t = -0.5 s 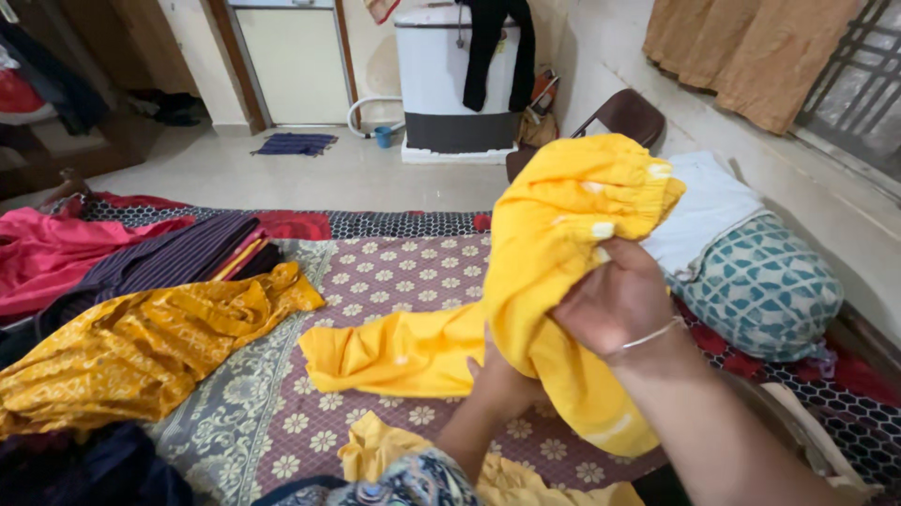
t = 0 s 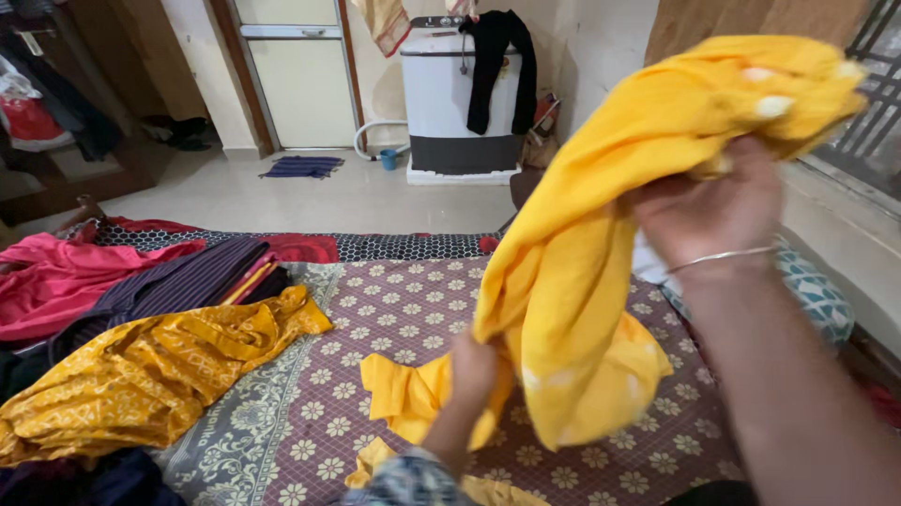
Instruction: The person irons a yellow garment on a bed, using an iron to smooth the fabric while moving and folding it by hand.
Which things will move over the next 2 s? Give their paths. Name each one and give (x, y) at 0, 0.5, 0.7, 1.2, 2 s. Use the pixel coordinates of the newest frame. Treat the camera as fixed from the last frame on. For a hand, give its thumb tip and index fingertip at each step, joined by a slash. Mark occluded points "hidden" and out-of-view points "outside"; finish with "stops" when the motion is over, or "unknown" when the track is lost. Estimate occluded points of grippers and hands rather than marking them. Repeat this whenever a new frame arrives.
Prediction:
yellow trousers with white spots: (591, 232) (452, 258) (438, 282) (157, 178) (56, 347)
left hand: (493, 338)/(499, 330) (241, 280)/(238, 261) (246, 313)/(247, 326) outside outside
right hand: (739, 133)/(682, 106) (680, 201)/(629, 169) (637, 206)/(582, 179) (353, 144)/(327, 146) (297, 379)/(300, 386)

